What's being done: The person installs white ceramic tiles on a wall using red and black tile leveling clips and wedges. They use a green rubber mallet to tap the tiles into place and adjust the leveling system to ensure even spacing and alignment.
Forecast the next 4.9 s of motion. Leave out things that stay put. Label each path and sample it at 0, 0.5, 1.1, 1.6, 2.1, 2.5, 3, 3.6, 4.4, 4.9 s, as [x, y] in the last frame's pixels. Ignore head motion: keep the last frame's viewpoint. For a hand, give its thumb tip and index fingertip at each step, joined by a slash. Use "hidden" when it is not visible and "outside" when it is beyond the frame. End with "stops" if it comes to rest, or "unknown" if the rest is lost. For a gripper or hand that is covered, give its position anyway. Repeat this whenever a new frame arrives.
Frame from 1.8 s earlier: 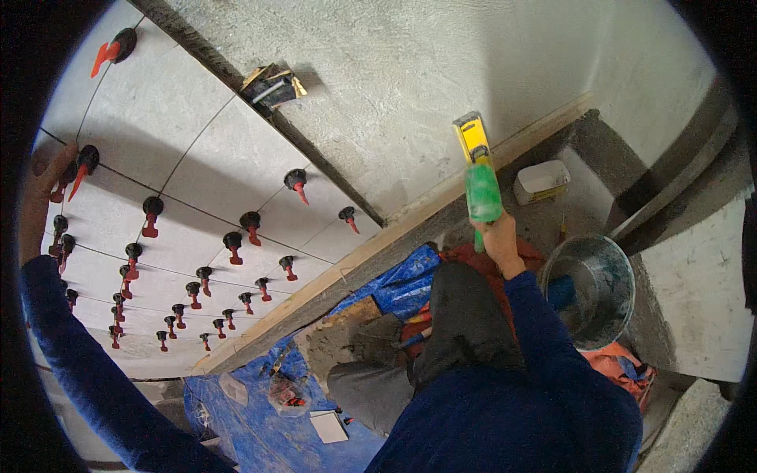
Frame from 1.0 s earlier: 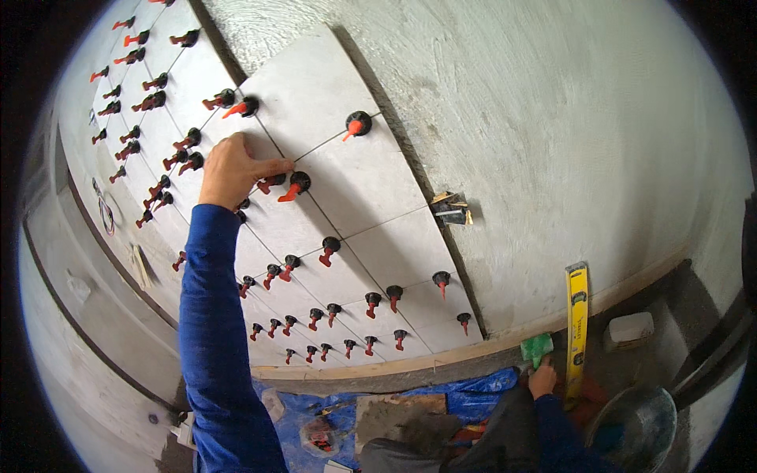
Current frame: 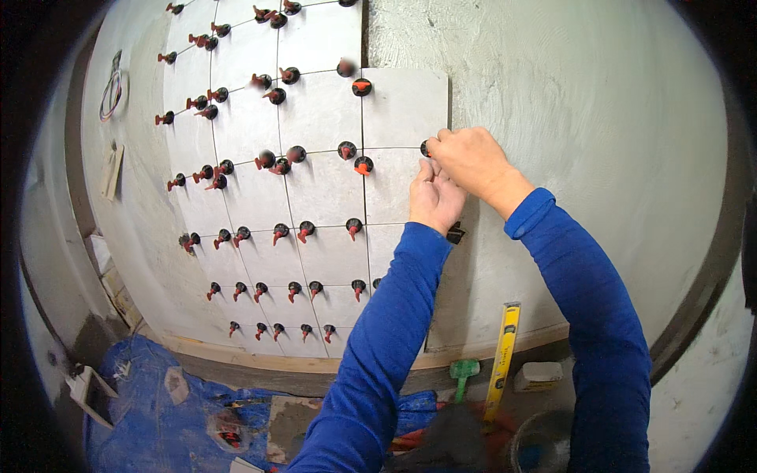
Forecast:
left hand: [422, 155]/[444, 143] [429, 152]/[444, 129] [427, 149]/[448, 135] [422, 145]/[450, 134] [423, 142]/[452, 132] [426, 162]/[446, 165] [344, 178]/[324, 184] [348, 181]/[322, 184] [330, 183]/[306, 173] [313, 146]/[309, 146]
right hand: [438, 155]/[442, 152] [445, 158]/[448, 153] [443, 158]/[446, 153] [443, 158]/[447, 152] [444, 160]/[446, 152] [455, 145]/[456, 137] [443, 135]/[448, 130] [442, 139]/[449, 127] [459, 385]/[474, 377] [451, 386]/[459, 380]

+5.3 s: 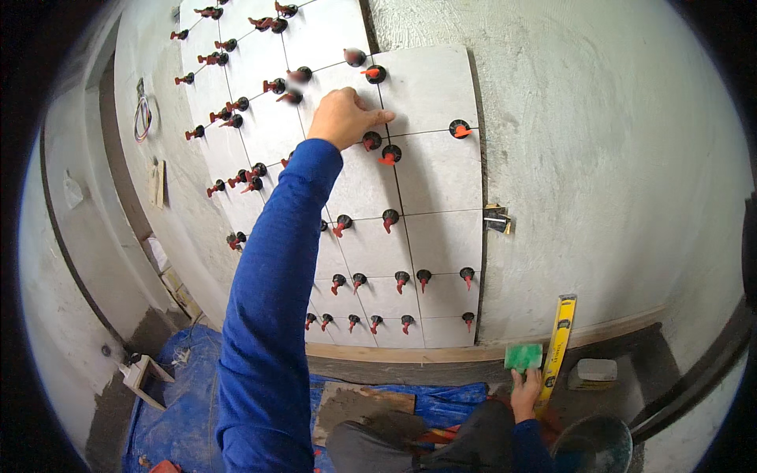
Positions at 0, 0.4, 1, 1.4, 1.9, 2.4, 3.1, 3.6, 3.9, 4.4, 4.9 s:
green rubber mallet: [523, 362] [543, 244] [510, 178] [509, 180] [517, 183] [509, 182] [521, 176] [508, 155] [511, 152] [514, 145] [517, 123]
left hand: [391, 119]/[356, 110] [398, 136]/[362, 103] [401, 132]/[358, 97] [402, 132]/[359, 97] [398, 132]/[362, 98] [397, 135]/[356, 97] [393, 136]/[355, 101] [391, 136]/[355, 98] [399, 116]/[357, 102] [402, 123]/[358, 105] [393, 131]/[360, 103]
right hand: [516, 372]/[525, 365] [539, 266]/[538, 258] [511, 190]/[512, 181] [513, 192]/[513, 183] [512, 195]/[517, 183] [510, 197]/[514, 182] [518, 192]/[520, 180] [505, 173]/[512, 155] [511, 167]/[517, 152] [514, 157]/[522, 141] [518, 147]/[533, 123]

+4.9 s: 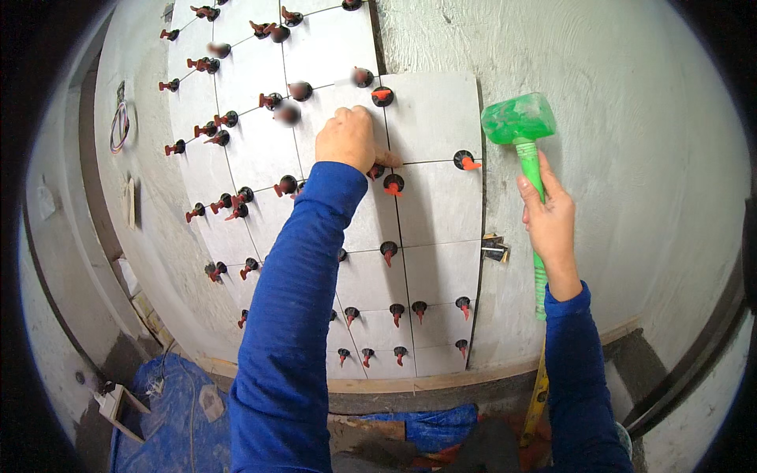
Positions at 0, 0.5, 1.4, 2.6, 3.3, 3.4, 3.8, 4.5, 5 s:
green rubber mallet: [528, 157] [537, 161] [431, 42] [533, 150] [526, 152] [524, 154] [528, 166] [518, 196] [533, 191]
left hand: [389, 158]/[356, 127] [397, 151]/[354, 126] [404, 152]/[362, 127] [397, 155]/[353, 128] [400, 158]/[352, 130] [399, 158]/[351, 129] [389, 160]/[349, 127] [382, 166]/[348, 128] [388, 154]/[350, 127]
right hand: [520, 178]/[532, 154] [528, 175]/[540, 151] [435, 45]/[425, 30] [530, 162]/[535, 142] [523, 166]/[528, 144] [523, 167]/[528, 145] [527, 181]/[532, 159] [515, 215]/[522, 196] [529, 206]/[539, 184]

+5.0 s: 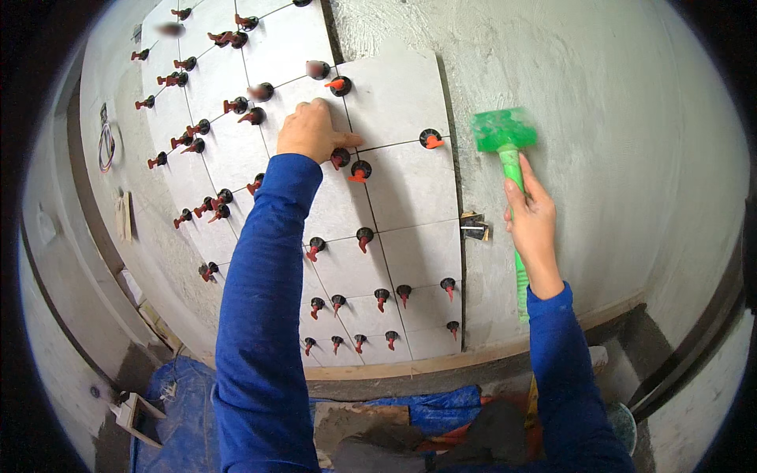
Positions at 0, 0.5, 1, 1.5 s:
green rubber mallet: [511, 164] [533, 342] [540, 359] [538, 357]
left hand: [358, 141]/[319, 118] [355, 141]/[322, 117] [356, 128]/[326, 117] [359, 125]/[326, 115]
right hand: [507, 181]/[518, 157] [515, 351]/[522, 341] [526, 366]/[542, 353] [521, 368]/[541, 361]

